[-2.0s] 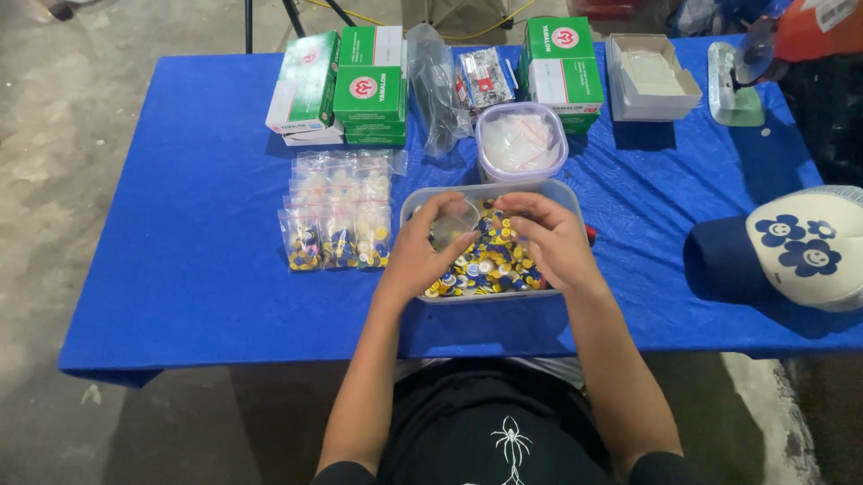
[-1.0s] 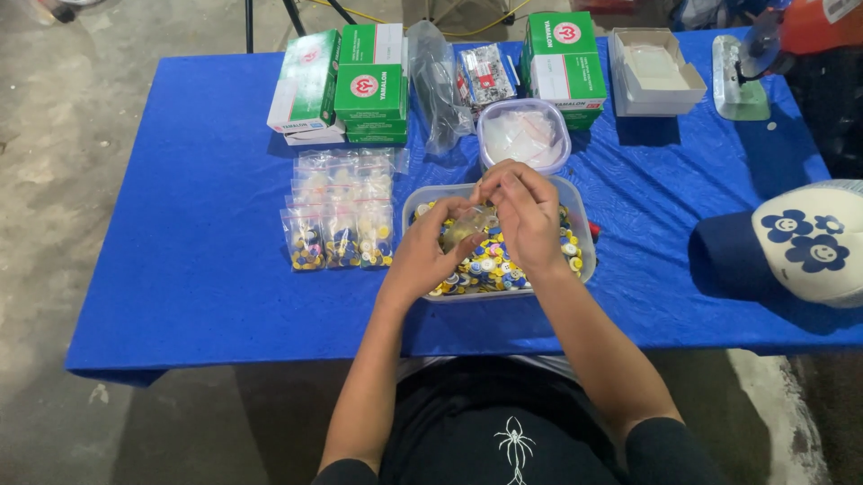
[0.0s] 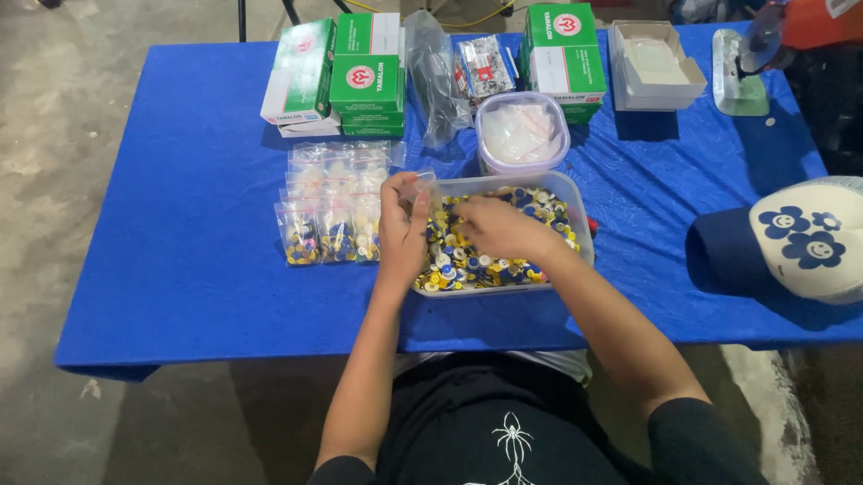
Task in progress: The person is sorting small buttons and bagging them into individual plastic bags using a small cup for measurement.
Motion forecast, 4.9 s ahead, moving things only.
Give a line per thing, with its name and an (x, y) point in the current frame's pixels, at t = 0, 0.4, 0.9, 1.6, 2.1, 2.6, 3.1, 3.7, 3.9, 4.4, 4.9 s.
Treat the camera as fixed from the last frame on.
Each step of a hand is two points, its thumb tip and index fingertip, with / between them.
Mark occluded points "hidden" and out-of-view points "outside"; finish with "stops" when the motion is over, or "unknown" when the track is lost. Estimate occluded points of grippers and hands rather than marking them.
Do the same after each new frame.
small clear zip bag: (422, 198) (424, 200) (429, 202) (452, 213) (460, 217) (463, 217) (465, 217) (459, 222) (451, 226) (470, 218) (476, 214)
handful of colored buttons: hidden hidden (453, 233) (495, 194) (509, 180) (485, 181) (479, 192) hidden hidden hidden hidden
left hand: (421, 195)/(417, 181) (427, 194)/(418, 179) (430, 194)/(418, 177) (472, 218)/(455, 185) (477, 231)/(469, 196) (478, 229)/(469, 199) (479, 231)/(469, 206) (477, 231)/(459, 217) (465, 218)/(440, 228) (477, 240)/(457, 240) (483, 242)/(461, 241)
right hand: (463, 229)/(460, 222) (463, 221)/(460, 214) (443, 242)/(448, 240) (482, 177)/(476, 172) (505, 143)/(495, 149) (482, 141)/(470, 153) (483, 144)/(469, 160) (486, 204)/(473, 170) (457, 264)/(462, 205) (477, 248)/(479, 216) (491, 234)/(491, 237)

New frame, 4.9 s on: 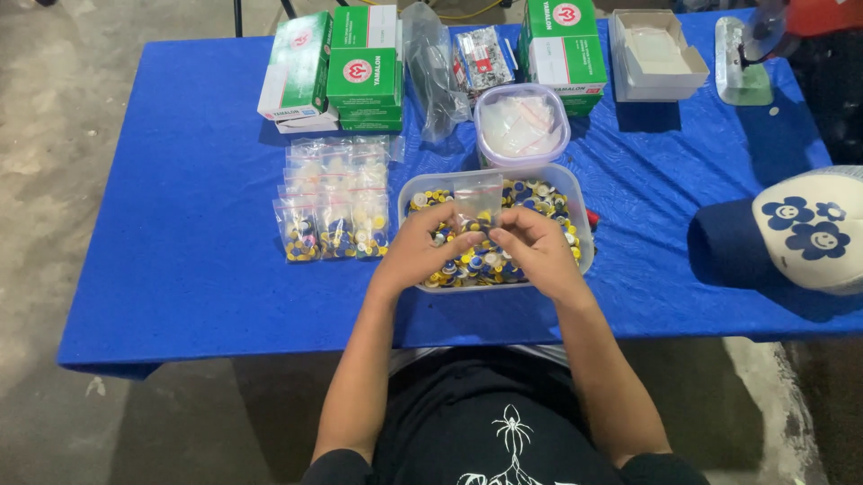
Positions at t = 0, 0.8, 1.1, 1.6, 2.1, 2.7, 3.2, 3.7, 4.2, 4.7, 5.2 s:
small clear zip bag: (477, 209) (444, 196) (420, 189) (430, 195) (451, 204) (464, 212) (461, 212) (459, 213) (462, 213) (445, 228) (471, 205)
handful of colored buttons: hidden hidden hidden (460, 223) (501, 197) (514, 181) (506, 182) (482, 181) hidden hidden hidden
left hand: (485, 237)/(463, 236) (461, 206)/(448, 212) (427, 194)/(428, 204) (438, 198)/(430, 184) (472, 214)/(454, 179) (484, 229)/(460, 203) (484, 229)/(461, 202) (483, 230)/(460, 204) (483, 232)/(457, 207) (470, 220)/(439, 216) (472, 223)/(456, 227)
right hand: (492, 229)/(493, 232) (499, 207)/(487, 204) (465, 204)/(456, 197) (449, 242)/(439, 225) (498, 199)/(484, 184) (520, 152)/(509, 140) (511, 150)/(499, 152) (504, 148)/(469, 159) (520, 161)/(458, 147) (451, 259)/(442, 208) (472, 233)/(475, 219)

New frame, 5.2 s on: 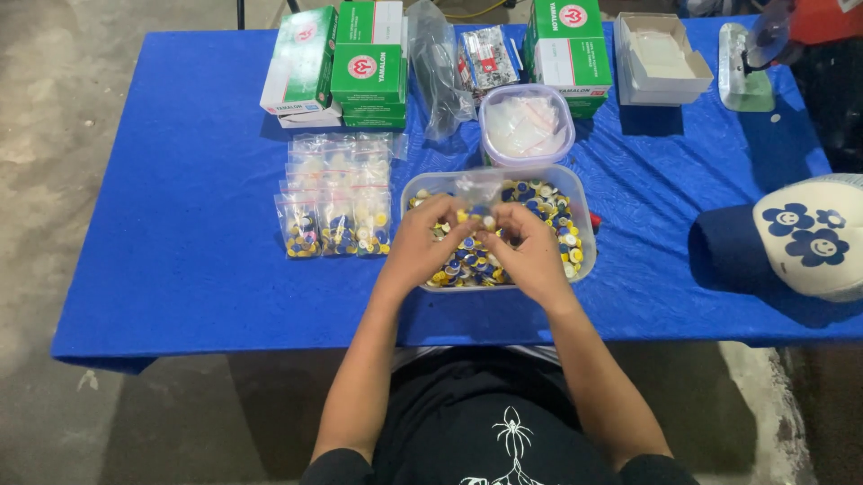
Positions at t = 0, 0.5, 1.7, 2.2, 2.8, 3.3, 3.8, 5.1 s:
small clear zip bag: (476, 206) (428, 184) (469, 219) (475, 219) (472, 220) (461, 239) (490, 227) (489, 230)
left hand: (477, 224)/(461, 228) (438, 195)/(435, 187) (491, 236)/(474, 202) (494, 234)/(478, 201) (493, 236)/(476, 212) (476, 233)/(449, 235) (485, 244)/(469, 234) (480, 240)/(470, 238)
right hand: (476, 234)/(479, 220) (445, 224)/(440, 224) (517, 177)/(510, 174) (529, 159)/(512, 163) (530, 159)/(503, 180) (454, 269)/(457, 209) (478, 253)/(481, 213) (489, 227)/(485, 232)

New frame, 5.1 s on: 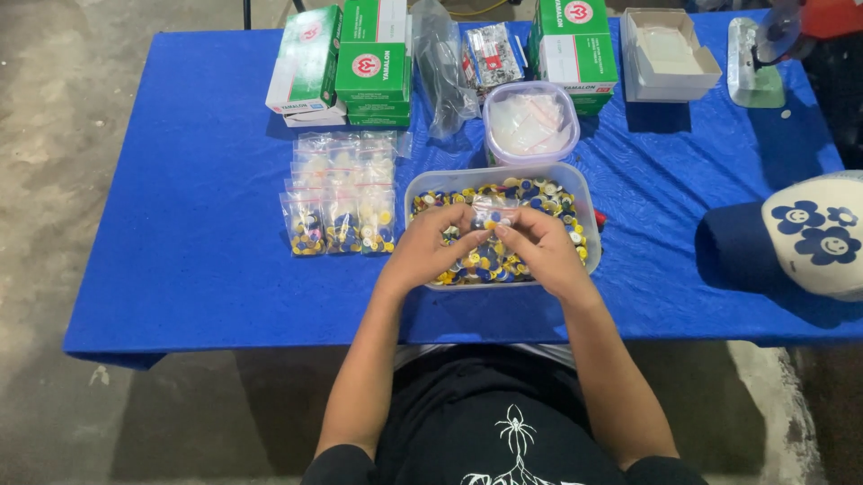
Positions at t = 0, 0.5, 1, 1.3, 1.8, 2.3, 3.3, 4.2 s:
small clear zip bag: (492, 225) (496, 238) (497, 243) (498, 243) (501, 242) (500, 242) (504, 243) (497, 233)
left hand: (484, 236)/(474, 234) (482, 218)/(486, 225) (478, 223)/(477, 238) (474, 215)/(479, 225) (478, 210)/(491, 204) (488, 218)/(484, 215) (491, 222)/(489, 235) (477, 200)/(478, 211)
right hand: (492, 223)/(488, 228) (502, 218)/(489, 225) (497, 220)/(481, 225) (497, 219)/(489, 233) (497, 218)/(484, 225) (498, 216)/(485, 228) (496, 219)/(480, 212) (508, 214)/(494, 198)

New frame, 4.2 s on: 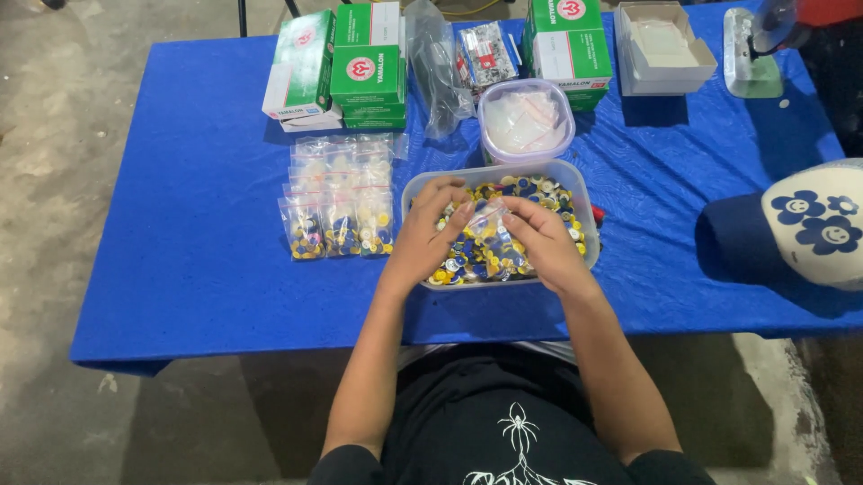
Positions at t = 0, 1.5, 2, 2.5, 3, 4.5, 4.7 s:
small clear zip bag: (494, 232) (493, 213) (331, 201) (355, 228) (371, 235) (372, 225) (373, 226)
left hand: (471, 199)/(473, 210) (484, 231)/(475, 216) (340, 219)/(326, 228) (370, 244)/(354, 231) (399, 253)/(355, 225) (383, 227)/(364, 214) (380, 228)/(368, 216)
right hand: (505, 212)/(490, 196) (500, 222)/(492, 217) (506, 214)/(501, 203) (500, 218)/(494, 207) stops

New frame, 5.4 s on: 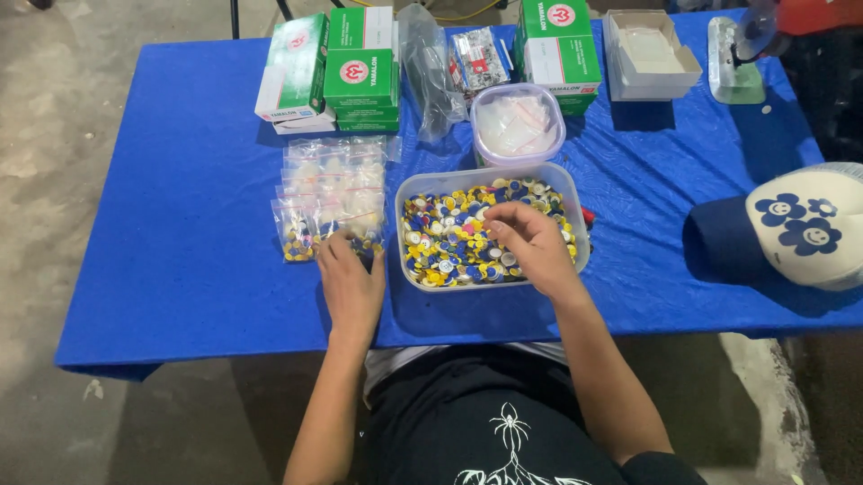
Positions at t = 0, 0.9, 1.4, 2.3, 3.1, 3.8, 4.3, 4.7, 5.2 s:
small clear zip bag: hidden hidden hidden (523, 130) (518, 132) (507, 140) (507, 135) stops
left hand: (379, 258)/(350, 235) (392, 226)/(377, 232) (491, 119)/(477, 126) (472, 138)/(462, 143) (482, 131)/(464, 112) (522, 169)/(500, 157) (514, 162)/(505, 146) (501, 147)/(502, 122) (494, 138)/(491, 120)
right hand: (492, 222)/(483, 213) (491, 222)/(482, 215) (536, 132)/(525, 125) (498, 152)/(511, 148) (545, 115)/(540, 112) (516, 129)/(526, 139) (506, 135)/(510, 144) (507, 134)/(514, 142) (513, 133)/(520, 145)

